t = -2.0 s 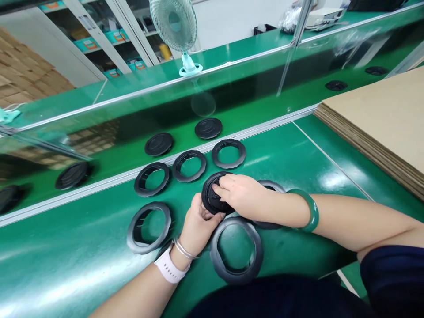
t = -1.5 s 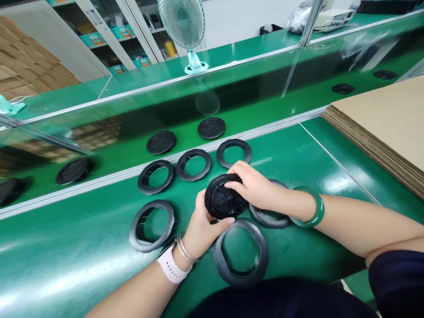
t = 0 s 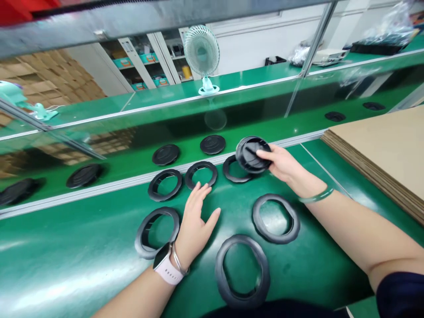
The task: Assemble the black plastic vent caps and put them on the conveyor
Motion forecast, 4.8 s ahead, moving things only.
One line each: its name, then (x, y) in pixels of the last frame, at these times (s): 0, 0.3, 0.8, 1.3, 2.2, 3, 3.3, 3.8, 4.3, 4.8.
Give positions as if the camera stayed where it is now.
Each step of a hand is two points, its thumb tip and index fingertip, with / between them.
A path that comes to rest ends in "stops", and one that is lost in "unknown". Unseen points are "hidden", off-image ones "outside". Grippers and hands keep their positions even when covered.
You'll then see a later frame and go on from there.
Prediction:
black round vent cap: (253, 155) (265, 145) (275, 129) (257, 130) (225, 131) stops
black plastic ring: (201, 175) (206, 186) (230, 208) (230, 209) (198, 188) (232, 210) (234, 213) stops
left hand: (218, 210)/(211, 188) (213, 206)/(211, 191) (218, 205)/(227, 213) (231, 227)/(224, 213) (201, 196)/(201, 189) (230, 232)/(225, 213) (233, 235)/(228, 218) stops
right hand: (256, 153)/(255, 147) (273, 143)/(272, 141) (280, 135)/(280, 129) (255, 148)/(252, 140) (243, 174)/(237, 171) (246, 166)/(241, 161) stops

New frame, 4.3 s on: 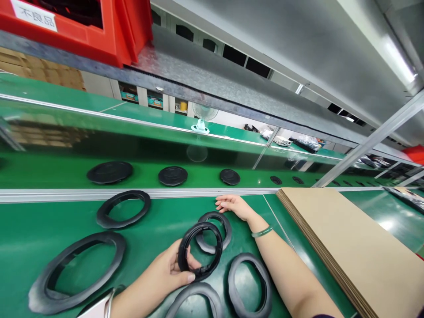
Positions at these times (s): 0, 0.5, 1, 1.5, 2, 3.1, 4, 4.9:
black plastic vent disc: (276, 180) (276, 180) (276, 180) (276, 180) (276, 180) (276, 180) (261, 180) (245, 191)
left hand: (196, 275)/(195, 256) (193, 279)/(196, 260) (196, 283)/(199, 267) (194, 282)/(198, 268) (191, 284)/(197, 268) (192, 283)/(197, 268) (193, 276)/(195, 261) (194, 271)/(194, 254)
right hand: (221, 205)/(217, 200) (221, 205)/(217, 200) (221, 205)/(217, 200) (221, 205)/(217, 200) (221, 205)/(217, 200) (238, 189)/(233, 181) (262, 179)/(263, 178) (248, 185)/(246, 188)

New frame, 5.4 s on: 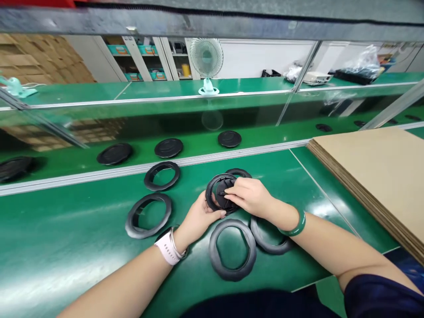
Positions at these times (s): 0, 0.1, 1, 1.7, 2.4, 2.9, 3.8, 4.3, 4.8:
black plastic ring: (222, 194) (224, 192) (231, 193) (232, 194) (232, 194) (236, 190) (231, 196) stops
black plastic vent disc: (225, 193) (227, 190) (232, 192) (233, 193) (232, 194) (236, 190) (232, 196) stops
left hand: (227, 211)/(219, 192) (228, 212)/(219, 192) (227, 214)/(219, 197) (228, 216)/(222, 200) (228, 216)/(221, 200) (227, 212)/(217, 196) (223, 205)/(217, 197) stops
right hand: (227, 195)/(225, 193) (228, 197)/(226, 195) (225, 200)/(228, 199) (228, 203)/(228, 201) (231, 200)/(222, 190) (232, 183)/(229, 174) (225, 197)/(229, 188) (226, 206)/(224, 190) (225, 206)/(224, 189)

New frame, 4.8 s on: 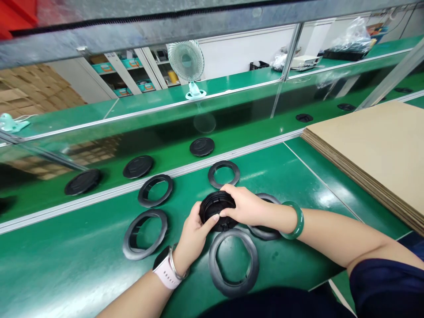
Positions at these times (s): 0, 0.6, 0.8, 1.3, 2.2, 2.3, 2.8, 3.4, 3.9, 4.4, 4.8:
black plastic ring: (219, 211) (250, 145) (225, 170) (243, 138) (220, 140) stops
black plastic ring: (223, 175) (223, 175) (206, 200) (216, 204) (218, 201) stops
black plastic vent disc: (219, 211) (250, 145) (225, 170) (243, 138) (220, 140) stops
black plastic vent disc: (304, 117) (304, 117) (304, 117) (304, 117) (297, 119) (297, 119) (295, 120) (291, 120) (290, 122) (282, 127) (280, 127)
left hand: (217, 213)/(213, 206) (215, 211)/(207, 190) (213, 212)/(209, 190) (205, 202)/(216, 206) (219, 215)/(213, 207) stops
right hand: (221, 214)/(219, 197) (249, 151)/(253, 142) (233, 176)/(228, 161) (244, 142)/(247, 134) (288, 127)/(290, 121) (290, 127)/(291, 121) (288, 126)/(290, 122) (289, 123)/(288, 121) (289, 124)/(289, 123) (280, 125)/(285, 125) (281, 127)/(282, 128)

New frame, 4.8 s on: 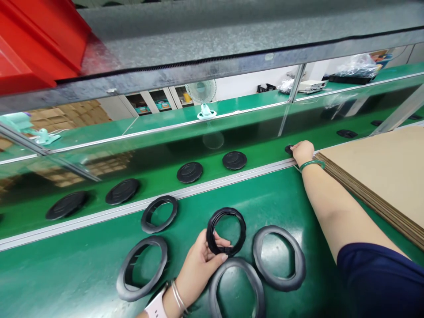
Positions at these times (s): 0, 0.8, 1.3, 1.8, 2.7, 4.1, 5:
black plastic ring: (226, 232) (217, 227) (216, 228) (218, 226) (219, 227) (220, 230) (220, 236)
black plastic vent disc: (291, 149) (211, 239) (213, 237) (216, 234) (218, 233) (219, 235) (219, 242)
left hand: (227, 254)/(219, 238) (223, 247)/(213, 229) (223, 247)/(212, 226) (224, 247)/(212, 227) (226, 250)/(213, 231) (221, 244)/(211, 223) (218, 238)/(212, 224)
right hand: (292, 148)/(293, 150) (222, 226)/(219, 224) (220, 235)/(216, 232) (221, 234)/(218, 232) (219, 232)/(220, 229) (224, 213)/(224, 213) (221, 242)/(219, 222)

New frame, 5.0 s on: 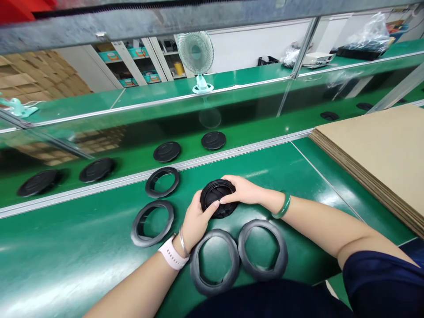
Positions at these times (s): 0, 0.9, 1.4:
black plastic ring: (219, 199) (231, 168) (231, 163)
black plastic ring: (162, 182) (162, 182) (204, 192)
black plastic vent disc: (219, 199) (231, 168) (231, 163)
left hand: (217, 201)/(212, 190) (209, 199)/(204, 187) (220, 212)/(215, 187)
right hand: (220, 203)/(218, 188) (232, 166)/(230, 158) (237, 156)/(233, 154)

